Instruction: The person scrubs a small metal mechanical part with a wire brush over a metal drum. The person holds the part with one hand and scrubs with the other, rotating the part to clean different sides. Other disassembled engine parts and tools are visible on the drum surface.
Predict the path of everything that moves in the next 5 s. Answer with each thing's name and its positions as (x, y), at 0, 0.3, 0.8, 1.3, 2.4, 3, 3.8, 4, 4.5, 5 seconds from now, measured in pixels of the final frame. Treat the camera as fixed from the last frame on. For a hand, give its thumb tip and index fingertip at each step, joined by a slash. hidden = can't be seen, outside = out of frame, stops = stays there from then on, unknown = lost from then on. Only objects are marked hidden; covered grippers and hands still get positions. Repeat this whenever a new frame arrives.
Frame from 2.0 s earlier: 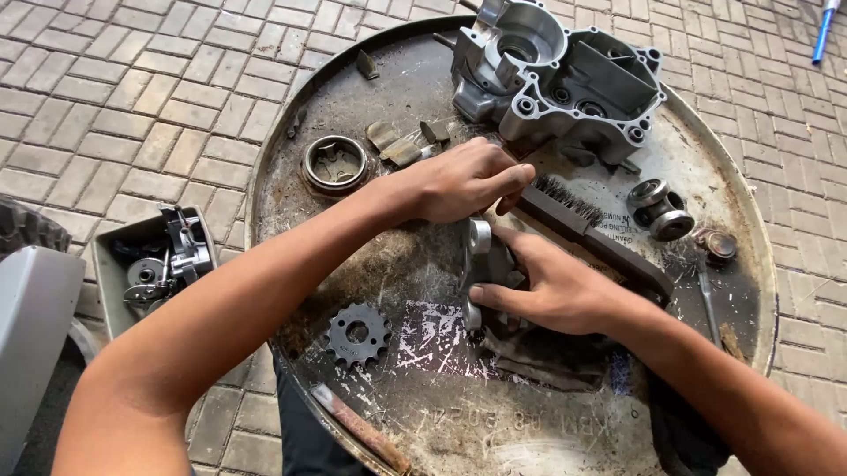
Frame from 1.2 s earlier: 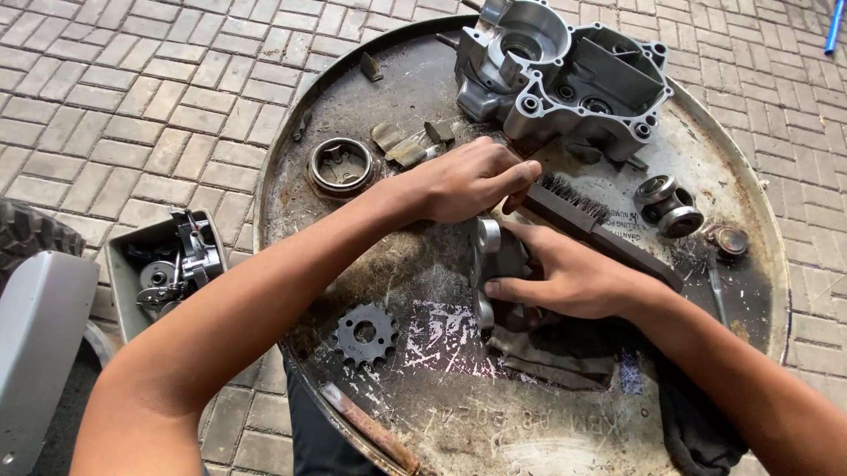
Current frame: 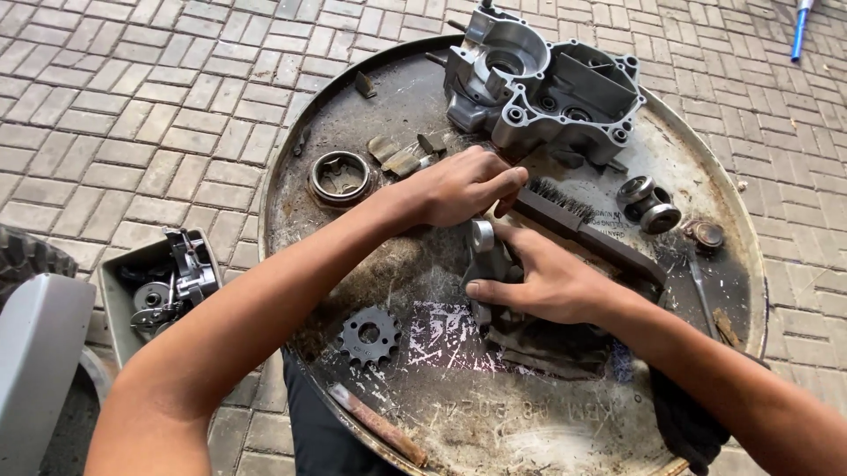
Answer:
right hand: (473, 290)/(473, 256) (476, 293)/(472, 260) (489, 291)/(474, 256) (491, 273)/(464, 248) (491, 286)/(488, 272) (473, 300)/(498, 305) (478, 301)/(508, 304) (477, 299)/(498, 304) (473, 295)/(495, 300) (478, 293)/(503, 298)

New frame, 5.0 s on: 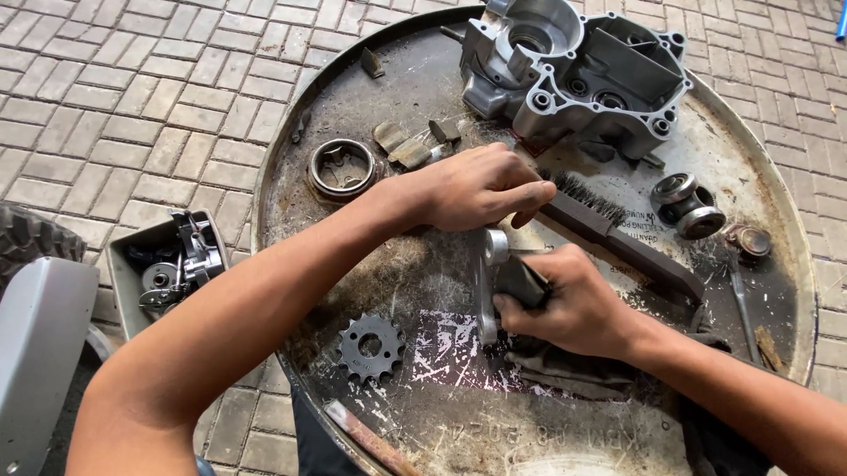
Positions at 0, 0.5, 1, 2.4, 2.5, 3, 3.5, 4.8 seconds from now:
dark folded piece of sandpaper: (520, 282) (519, 285) (521, 290) (516, 267) (511, 280) (516, 273) (525, 265) (524, 259)
right hand: (493, 304)/(521, 312) (491, 317)/(519, 320) (495, 312)/(526, 317) (480, 285)/(517, 300) (484, 309)/(518, 317) (484, 314)/(507, 318) (486, 284)/(515, 296) (490, 277)/(526, 294)

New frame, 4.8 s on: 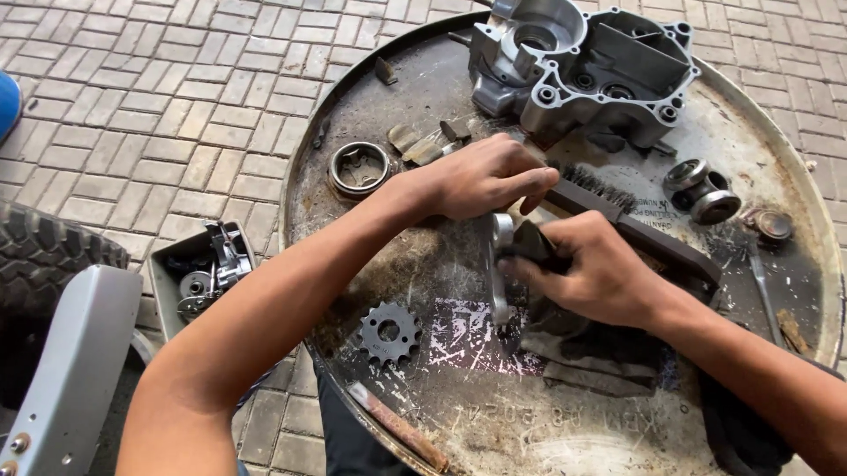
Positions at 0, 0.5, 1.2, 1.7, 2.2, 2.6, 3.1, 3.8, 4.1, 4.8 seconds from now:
dark folded piece of sandpaper: (532, 245) (568, 260) (541, 264) (534, 273) (535, 265) (533, 272) (533, 274) (530, 266) (530, 271) (526, 278)
right hand: (500, 263)/(536, 278) (529, 273)/(522, 274) (504, 269)/(490, 245) (495, 290)/(511, 297) (494, 284)/(511, 283) (495, 287)/(512, 293) (495, 295)/(505, 291) (491, 272)/(510, 274) (506, 287)/(509, 294) (491, 297)/(507, 298)

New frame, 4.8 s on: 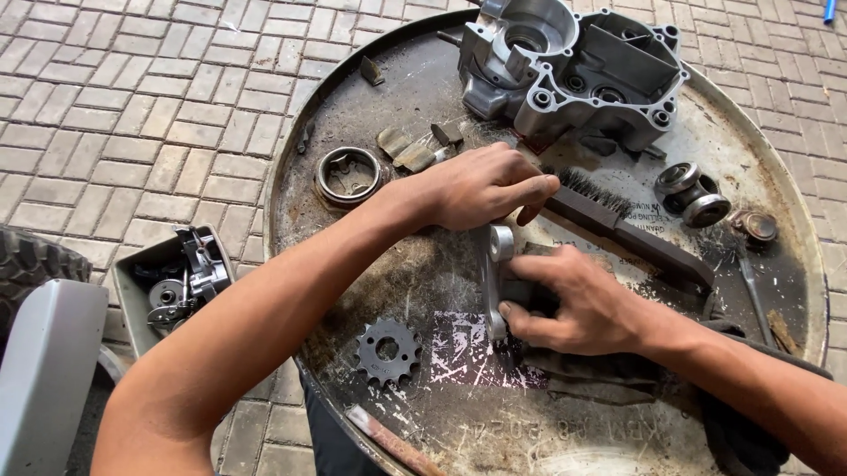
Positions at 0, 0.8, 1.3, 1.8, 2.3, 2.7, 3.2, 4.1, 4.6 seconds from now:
right hand: (494, 311)/(509, 312) (493, 295)/(517, 298) (489, 297)/(513, 303) (497, 310)/(517, 311) (495, 302)/(508, 304) (506, 283)/(502, 271) (494, 295)/(510, 283) (491, 291)/(505, 277) (498, 303)/(511, 290)

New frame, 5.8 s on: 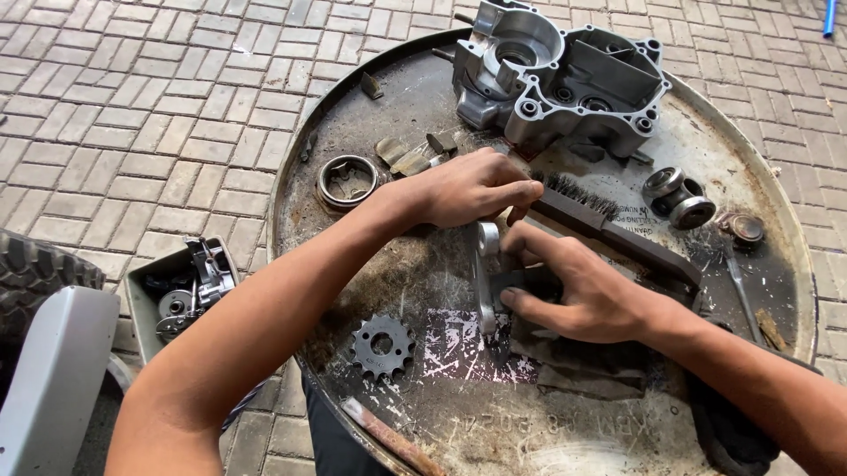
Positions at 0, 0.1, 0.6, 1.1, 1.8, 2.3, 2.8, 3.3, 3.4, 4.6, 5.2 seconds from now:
silver metal bracket: (486, 259) (486, 260) (470, 273) (469, 287) (469, 288) (470, 290) (472, 289) (471, 288) (471, 287) (477, 283) (477, 280)
dark folded piece of sandpaper: (520, 287) (527, 293) (521, 314) (496, 342) (482, 331) (490, 324) (491, 334) (488, 327) (487, 320) (499, 315) (494, 320)
left hand: (547, 185)/(512, 222) (545, 184)/(512, 223) (550, 207)/(513, 238) (557, 227)/(521, 250) (549, 226)/(529, 250) (553, 226)/(519, 246) (554, 225)/(515, 242) (555, 222)/(511, 239) (554, 221)/(511, 238) (557, 213)/(518, 234) (563, 207)/(522, 237)
right hand: (498, 297)/(492, 271) (505, 330)/(503, 293) (514, 332)/(502, 297) (507, 373)/(474, 340) (479, 351)/(485, 327) (490, 345)/(476, 316) (486, 357)/(477, 324) (481, 343)/(488, 317) (478, 347)/(486, 322) (486, 331)/(497, 309) (473, 332)/(467, 320)

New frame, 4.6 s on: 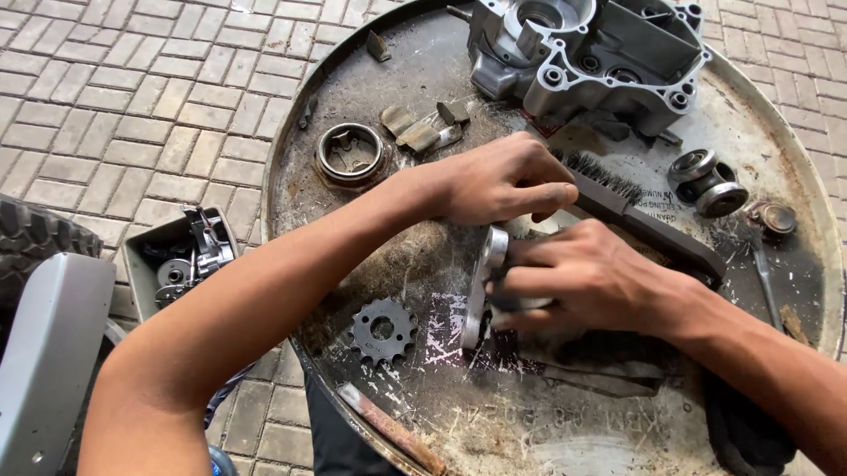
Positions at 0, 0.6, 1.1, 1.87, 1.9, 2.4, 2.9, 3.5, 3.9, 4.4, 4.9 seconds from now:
silver metal bracket: (487, 268) (487, 265) (487, 266) (519, 212) (521, 213) (533, 219) (538, 219) (533, 228) (533, 224) stops
dark folded piece of sandpaper: (510, 303) (504, 308) (530, 314) (582, 247) (583, 243) (582, 266) (586, 256) (574, 277) (582, 257) (579, 260) (584, 252)
left hand: (582, 194)/(534, 216) (590, 188)/(539, 219) (579, 191)/(529, 216) (541, 133)/(489, 167) (538, 143)/(489, 171) (544, 224)/(517, 213) (550, 218)/(524, 208) (537, 226)/(527, 206) (535, 225)/(531, 204) (539, 227)/(533, 204) (542, 223)/(536, 203)
right hand: (494, 320)/(507, 297) (481, 320)/(475, 307) (526, 338)/(497, 309) (561, 265)/(559, 235) (560, 260)/(560, 231) (558, 269)/(567, 254) (561, 257)/(573, 251) (546, 283)/(559, 271) (555, 262)/(567, 252) (552, 262)/(567, 257) (552, 253)/(568, 246)

